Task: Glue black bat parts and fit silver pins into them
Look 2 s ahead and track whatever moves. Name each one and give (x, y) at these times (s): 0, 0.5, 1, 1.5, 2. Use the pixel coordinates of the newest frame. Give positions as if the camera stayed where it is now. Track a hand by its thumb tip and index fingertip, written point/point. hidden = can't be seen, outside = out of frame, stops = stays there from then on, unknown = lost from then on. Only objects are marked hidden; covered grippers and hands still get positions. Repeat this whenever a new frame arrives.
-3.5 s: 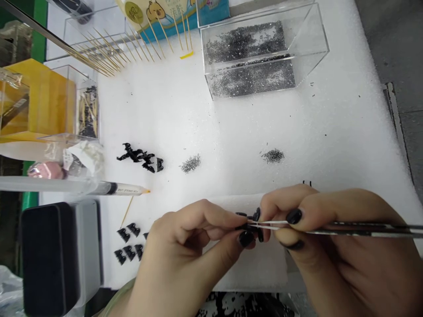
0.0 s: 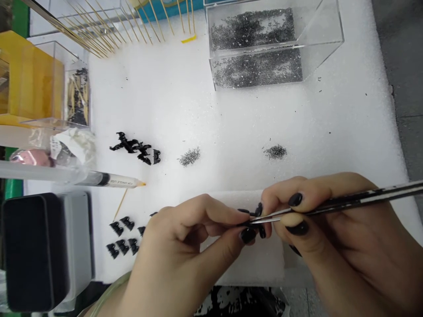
metal tweezers with yellow end: (345, 202) (339, 198) (333, 177) (328, 174) (340, 173)
left hand: (247, 227)/(248, 230) (246, 228)/(247, 231) (243, 226)/(247, 229) (242, 232)/(256, 226) (241, 231)/(253, 228)
right hand: (278, 209)/(296, 212) (279, 200)/(289, 203) (279, 187)/(291, 200) (283, 186)/(297, 202) (286, 186)/(299, 198)

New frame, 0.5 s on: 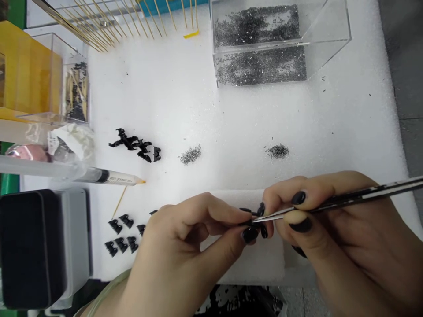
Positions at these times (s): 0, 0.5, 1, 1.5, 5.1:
metal tweezers with yellow end: (345, 199) (339, 177) (334, 174) (347, 173) (323, 265)
left hand: (247, 228)/(248, 231) (244, 225)/(248, 228) (243, 232)/(258, 225) (242, 231)/(255, 228) (255, 240)/(253, 224)
right hand: (282, 200)/(293, 203) (282, 186)/(295, 200) (287, 186)/(300, 202) (290, 186)/(303, 198) (300, 257)/(310, 269)

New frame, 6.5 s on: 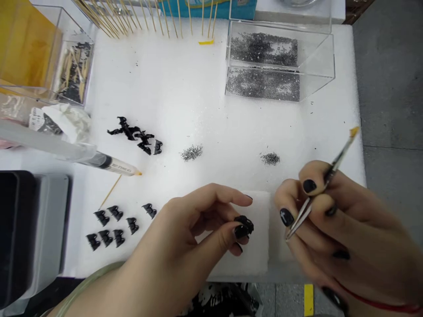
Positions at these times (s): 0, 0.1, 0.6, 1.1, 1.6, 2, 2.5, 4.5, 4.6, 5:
metal tweezers with yellow end: hidden hidden hidden hidden hidden hidden (319, 190) hidden hidden (277, 180)
left hand: (242, 222)/(250, 208) (241, 221)/(248, 213) (240, 220)/(242, 224) (231, 232)/(252, 222) (224, 230)/(241, 238) (218, 236)/(235, 245) (228, 237)/(241, 233) (240, 218)/(240, 217) (240, 218)/(239, 218) (257, 276)/(256, 261)
right hand: (309, 191)/(315, 199) (304, 190)/(309, 197) (286, 208)/(305, 211) (289, 200)/(296, 207) (278, 218)/(291, 226) (275, 204)/(280, 212) (276, 194)/(284, 202) (282, 263)/(326, 277) (310, 246)/(350, 254) (272, 178)/(272, 162)

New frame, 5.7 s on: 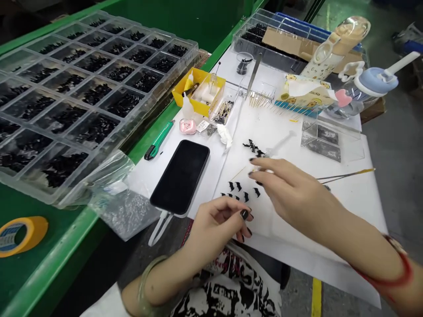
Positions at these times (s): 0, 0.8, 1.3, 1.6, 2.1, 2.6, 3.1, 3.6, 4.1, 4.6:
wooden toothpick: (239, 173) (253, 209) (268, 248) (280, 262) (285, 263) (282, 262) (280, 261) (276, 260) (272, 257) (278, 265)
left hand: (249, 217)/(249, 217) (232, 224)/(231, 227) (259, 254)/(269, 253) (274, 259)/(280, 261) (270, 261)/(282, 262) (269, 264)/(285, 263) (262, 261)/(283, 259) (263, 258)/(278, 258) (258, 252)/(266, 254) (260, 255)/(266, 258)
right hand: (272, 184)/(258, 182) (261, 212)/(249, 210) (278, 258)/(271, 250) (287, 271)/(285, 264) (283, 272)/(281, 262) (284, 276)/(280, 263) (286, 271)/(278, 260) (280, 266)/(274, 255) (274, 265)/(270, 256) (272, 266)/(274, 258)

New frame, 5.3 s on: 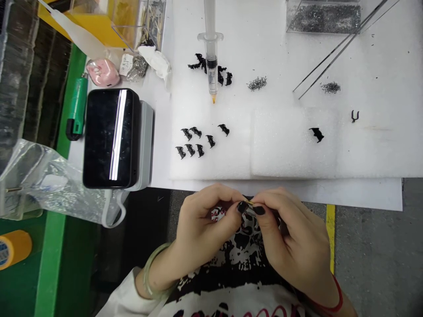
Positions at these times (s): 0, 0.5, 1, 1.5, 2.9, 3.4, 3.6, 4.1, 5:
wooden toothpick: (252, 203) (253, 204) (263, 212) (260, 211) (257, 209) (248, 216) (248, 224) (244, 221) (245, 215)
left hand: (242, 203)/(247, 206) (241, 203)/(247, 204) (240, 205)/(250, 203) (241, 206)/(246, 206) (242, 207)/(247, 204) (239, 215)/(247, 218) (241, 220)/(246, 225) (246, 223)/(240, 225) (240, 216)/(243, 216)
right hand: (260, 207)/(252, 209) (259, 209)/(249, 209) (260, 207)/(254, 207) (256, 210)/(249, 210) (256, 210)/(246, 207) (253, 216)/(245, 234) (250, 213)/(249, 241) (244, 215)/(247, 242) (251, 218)/(242, 215)

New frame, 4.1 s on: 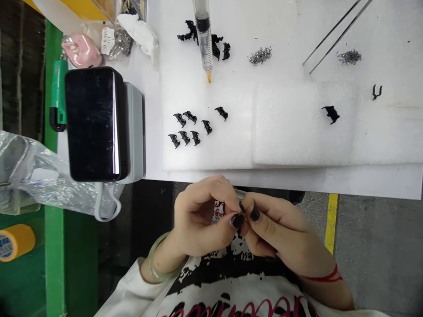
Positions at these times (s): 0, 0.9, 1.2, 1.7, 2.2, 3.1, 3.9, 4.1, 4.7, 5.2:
wooden toothpick: (245, 214) (246, 208) (248, 204) (245, 204) (244, 205) (244, 207) (246, 206) (246, 208) stops
left hand: (247, 215)/(240, 218) (241, 208)/(243, 208) (240, 204)/(247, 204) (236, 202)/(243, 200) (235, 201)/(244, 205) (233, 203)/(242, 208) (237, 204)/(245, 203) (233, 204)/(246, 203) (230, 204)/(242, 204) (232, 206)/(243, 208)
right hand: (245, 207)/(248, 235) (252, 210)/(243, 208) (251, 213)/(250, 213) (249, 208)/(247, 213) (250, 209)/(248, 214) (251, 210)/(246, 211) (255, 210)/(250, 211) (254, 212)/(247, 212) (254, 212)/(242, 207) (247, 212)/(247, 207)

